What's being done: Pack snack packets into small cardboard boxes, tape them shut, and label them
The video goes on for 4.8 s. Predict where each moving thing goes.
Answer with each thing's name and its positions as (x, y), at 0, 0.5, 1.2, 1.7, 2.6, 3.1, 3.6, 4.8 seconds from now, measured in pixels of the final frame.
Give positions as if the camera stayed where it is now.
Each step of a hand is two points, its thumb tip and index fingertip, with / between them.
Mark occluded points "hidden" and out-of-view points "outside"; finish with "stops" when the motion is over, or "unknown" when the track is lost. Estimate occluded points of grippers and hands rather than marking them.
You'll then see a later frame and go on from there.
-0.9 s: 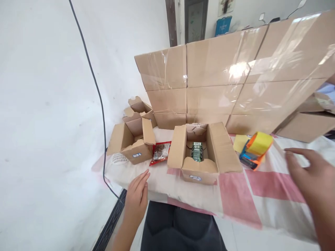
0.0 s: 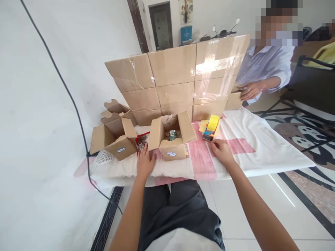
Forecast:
small cardboard box with glossy tape marks: (172, 139) (172, 139) (173, 136) (170, 132) (163, 131) (161, 129) (157, 135) (157, 135)
orange and blue tape dispenser with yellow roll: (211, 128) (211, 128) (211, 128) (211, 128) (212, 126) (205, 132) (202, 136) (196, 136)
left hand: (154, 154)/(150, 146) (150, 143)/(150, 134) (148, 132)/(150, 130) (151, 134)/(150, 129) (151, 145)/(158, 135) (158, 140)/(157, 131) (186, 154)/(186, 151) (190, 147)/(189, 149)
right hand: (212, 143)/(211, 146) (211, 142)/(212, 145) (210, 141)/(211, 145) (191, 126)/(186, 121) (204, 117)/(212, 112) (209, 119)/(205, 126) (208, 120)/(204, 129) (202, 123)/(199, 131)

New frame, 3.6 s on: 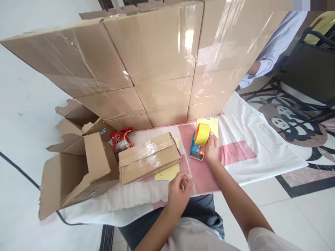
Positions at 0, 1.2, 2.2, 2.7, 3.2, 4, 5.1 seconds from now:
orange and blue tape dispenser with yellow roll: (200, 142) (193, 144) (194, 144) (194, 144) (195, 143) (199, 144) (195, 147)
left hand: (187, 179)/(187, 175) (190, 164)/(188, 164) (192, 165)/(188, 159) (190, 166)/(188, 163) (191, 165)/(191, 166) (196, 168)/(192, 171) (194, 166)/(191, 178)
right hand: (211, 132)/(205, 140) (204, 136)/(200, 143) (205, 138)/(200, 145) (203, 140)/(199, 147) unknown

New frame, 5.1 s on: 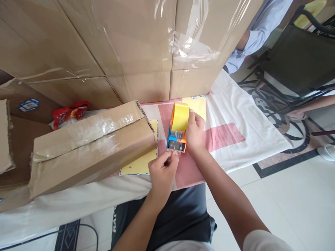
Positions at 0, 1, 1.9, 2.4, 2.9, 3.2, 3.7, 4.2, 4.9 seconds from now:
small cardboard box with glossy tape marks: (92, 149) (92, 149) (92, 149) (92, 149) (92, 149) (92, 149) (92, 149) (92, 149) (82, 146)
orange and blue tape dispenser with yellow roll: (178, 127) (189, 122) (203, 118) (192, 124) (193, 121) (193, 120) (192, 117) stops
strip of clear tape: hidden (185, 153) (188, 156) (191, 155) (185, 146) (183, 148) (165, 175) (74, 194) (29, 161)
left hand: (175, 153)/(171, 168) (182, 163)/(180, 178) (185, 171)/(178, 164) (197, 153)/(194, 157) (186, 144)/(185, 147) (185, 144)/(184, 145) (168, 166)/(175, 159) (97, 190)/(115, 162) (80, 178)/(40, 161)
right hand: (192, 106)/(191, 123) (203, 105)/(198, 115) (226, 101)/(216, 114) (207, 103)/(202, 116) unknown

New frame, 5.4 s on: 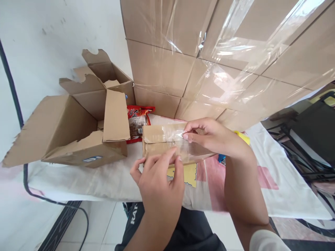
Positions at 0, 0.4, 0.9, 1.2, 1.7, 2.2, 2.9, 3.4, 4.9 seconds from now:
small cardboard box with glossy tape marks: (173, 144) (173, 145) (172, 144) (172, 143) (173, 142) (174, 146) (167, 146) (163, 147) (161, 145)
strip of clear tape: (182, 144) (190, 144) (188, 143) (189, 142) (192, 141) (192, 141) (186, 141) (183, 142) (180, 141)
small blue and white label sticker: hidden hidden hidden hidden hidden hidden (248, 138) (237, 134) (247, 132)
left hand: (176, 158)/(178, 150) (183, 152)/(184, 149) (184, 148)/(185, 146) (187, 151)/(185, 147) (189, 156)/(189, 146) (183, 161)/(182, 152) (175, 161)/(176, 155) (171, 160)/(173, 155) (170, 159)/(170, 152)
right hand: (184, 136)/(188, 142) (186, 134)/(189, 142) (186, 135)/(192, 142) (185, 135)/(191, 142) (191, 121)/(200, 115) (224, 144)/(216, 144) (255, 143)/(242, 146) (237, 134)/(239, 133) (253, 133)/(249, 131)

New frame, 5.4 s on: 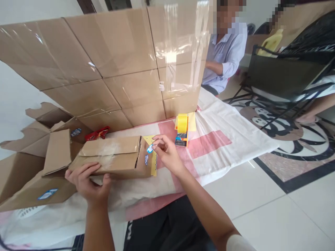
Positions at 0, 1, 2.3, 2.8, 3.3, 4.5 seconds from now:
small cardboard box with glossy tape marks: (110, 158) (105, 175) (105, 175) (106, 167) (139, 134) (173, 122)
strip of clear tape: (110, 151) (103, 166) (97, 165) (97, 156) (138, 124) hidden
small blue and white label sticker: (150, 149) (134, 187) (125, 197) (123, 187) (159, 150) hidden
right hand: (151, 148)/(154, 142) (128, 198)/(134, 164) (116, 206)/(131, 166) (111, 205)/(130, 153) (149, 154)/(170, 119) (185, 129)/(186, 111)

